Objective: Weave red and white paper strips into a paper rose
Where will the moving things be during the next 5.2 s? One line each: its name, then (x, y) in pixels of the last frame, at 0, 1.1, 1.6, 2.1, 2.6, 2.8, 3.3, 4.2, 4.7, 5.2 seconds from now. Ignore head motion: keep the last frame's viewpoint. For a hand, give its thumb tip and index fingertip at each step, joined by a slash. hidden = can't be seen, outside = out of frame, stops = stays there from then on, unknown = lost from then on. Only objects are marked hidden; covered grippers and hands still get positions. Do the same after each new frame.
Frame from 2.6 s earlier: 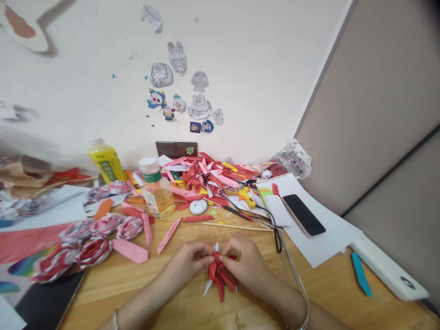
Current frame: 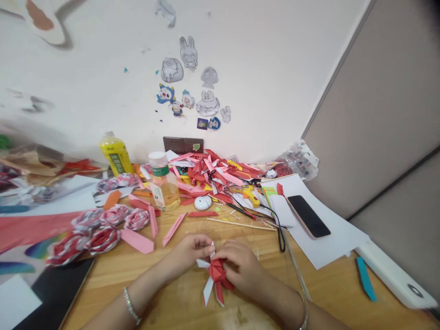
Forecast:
red and white paper rose: (217, 272) (220, 269) (224, 258) (227, 249) (224, 257) (224, 256) (223, 265) (221, 266) (221, 270) (218, 274)
left hand: (219, 249)/(213, 253) (219, 243)/(212, 249) (215, 241)/(216, 247) (221, 245)/(225, 238) (224, 251)/(221, 255) (224, 251)/(222, 257) (223, 249)/(220, 256) (219, 254)/(220, 264) (214, 258)/(215, 267) (212, 264)/(215, 270)
right hand: (220, 262)/(209, 263) (224, 261)/(209, 259) (228, 242)/(222, 244) (229, 243)/(228, 242) (225, 250)/(226, 251) (225, 250)/(227, 252) (224, 256)/(227, 249) (224, 257)/(221, 251) (226, 259)/(221, 257) (224, 265)/(216, 263)

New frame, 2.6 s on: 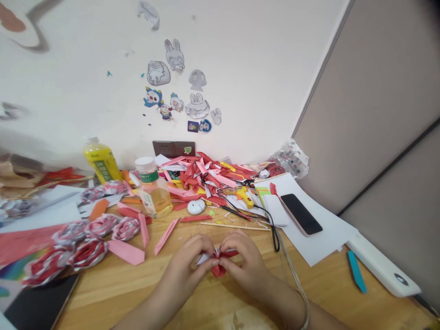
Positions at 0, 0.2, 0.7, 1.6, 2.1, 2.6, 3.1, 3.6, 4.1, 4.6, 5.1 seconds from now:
red and white paper rose: (218, 263) (218, 262) (217, 271) (216, 272) (216, 276) (213, 281) (209, 282) (207, 281) (207, 279) (207, 276) (210, 271)
left hand: (218, 257)/(214, 262) (217, 256)/(215, 263) (217, 255)/(214, 263) (213, 260)/(214, 270) (209, 265)/(209, 274) (207, 271)/(210, 277) (211, 257)/(208, 255) (214, 254)/(205, 255) (215, 252)/(204, 255) (212, 249)/(203, 253) (212, 246)/(205, 250)
right hand: (219, 256)/(220, 256) (218, 256)/(220, 257) (219, 262)/(221, 254) (219, 263)/(215, 257) (221, 265)/(215, 263) (219, 271)/(211, 270) (214, 269)/(206, 266) (211, 271)/(205, 284) (212, 267)/(203, 277) (219, 269)/(201, 272) (205, 274)/(207, 271)

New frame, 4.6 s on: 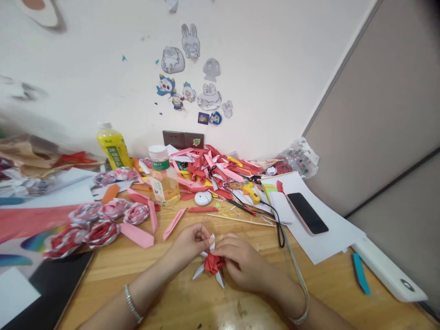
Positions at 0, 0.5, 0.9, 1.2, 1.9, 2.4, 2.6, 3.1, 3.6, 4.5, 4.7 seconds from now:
red and white paper rose: (213, 263) (216, 259) (225, 248) (221, 249) (224, 250) (225, 247) (224, 249) (227, 249) (227, 249) (225, 242) (225, 241)
left hand: (219, 239)/(209, 242) (218, 236)/(212, 240) (221, 238)/(217, 245) (219, 237)/(216, 246) (218, 237)/(215, 245) (214, 238)/(216, 233) (220, 253)/(222, 254) (220, 246)/(223, 256) (216, 246)/(222, 252) (217, 236)/(215, 225) (217, 243)/(220, 231)
right hand: (225, 258)/(208, 260) (211, 262)/(213, 259) (221, 249)/(219, 244) (222, 250)/(216, 256) (224, 251)/(218, 252) (224, 243)/(218, 244) (224, 244)/(218, 246) (222, 248)/(220, 248) (224, 246)/(222, 251) (224, 256)/(220, 235) (238, 229)/(233, 229)

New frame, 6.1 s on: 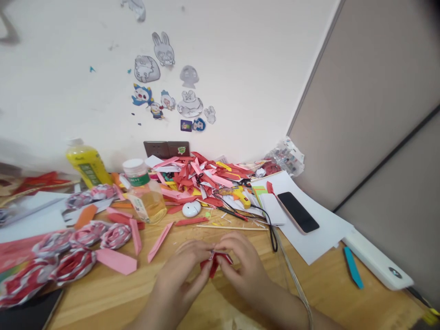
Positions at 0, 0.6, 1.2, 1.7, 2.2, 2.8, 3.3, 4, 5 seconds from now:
red and white paper rose: (214, 261) (213, 264) (212, 264) (211, 267) (211, 276) (209, 282) (210, 279) (205, 282) (211, 267)
left hand: (210, 260)/(218, 258) (211, 260)/(211, 262) (211, 255)/(210, 257) (211, 257)/(208, 266) (213, 259)/(207, 268) (206, 267)/(209, 271) (208, 266)/(208, 274) (210, 255)/(200, 259) (207, 250)/(203, 251)
right hand: (221, 256)/(215, 257) (218, 255)/(216, 261) (216, 254)/(215, 254) (215, 259)/(217, 252) (214, 266)/(219, 257) (213, 270)/(210, 269) (213, 265)/(205, 264) (207, 273)/(198, 274) (214, 253)/(213, 251)

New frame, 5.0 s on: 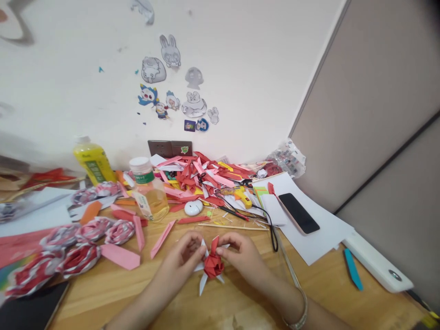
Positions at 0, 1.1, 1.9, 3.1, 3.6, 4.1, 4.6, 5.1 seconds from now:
red and white paper rose: (212, 264) (213, 263) (215, 267) (212, 278) (212, 282) (211, 280) (210, 277) (208, 277)
left hand: (209, 247)/(205, 248) (214, 256)/(212, 254) (214, 259)/(212, 265) (210, 262)/(211, 269) (213, 264)/(210, 265) (213, 258)/(207, 262) (211, 255)/(205, 260) (211, 255)/(205, 260)
right hand: (215, 251)/(215, 248) (216, 254)/(216, 253) (216, 259)/(220, 261) (215, 265)/(211, 262) (212, 267)/(205, 263) (211, 265)/(202, 264) (213, 270)/(200, 267) (208, 281)/(199, 272)

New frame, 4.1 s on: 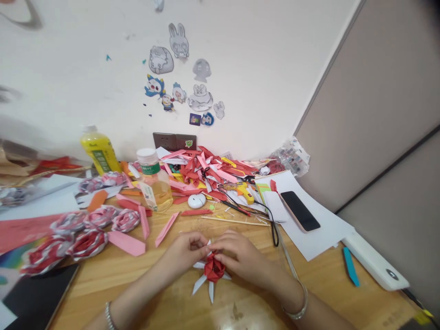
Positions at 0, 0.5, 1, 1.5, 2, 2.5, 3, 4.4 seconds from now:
red and white paper rose: (213, 269) (212, 266) (211, 266) (214, 259) (212, 261) (211, 259) (210, 250) (219, 231)
left hand: (215, 249)/(209, 252) (214, 245)/(208, 251) (214, 246)/(207, 251) (216, 241)/(212, 243) (213, 238)/(210, 243) (211, 235)/(207, 240) (207, 231)/(205, 234) (210, 239)/(210, 244)
right hand: (214, 255)/(205, 254) (216, 260)/(204, 257) (211, 270)/(203, 261) (217, 249)/(210, 250) (214, 261)/(207, 254) (210, 266)/(203, 255) (216, 260)/(206, 247) (228, 233)/(225, 216)

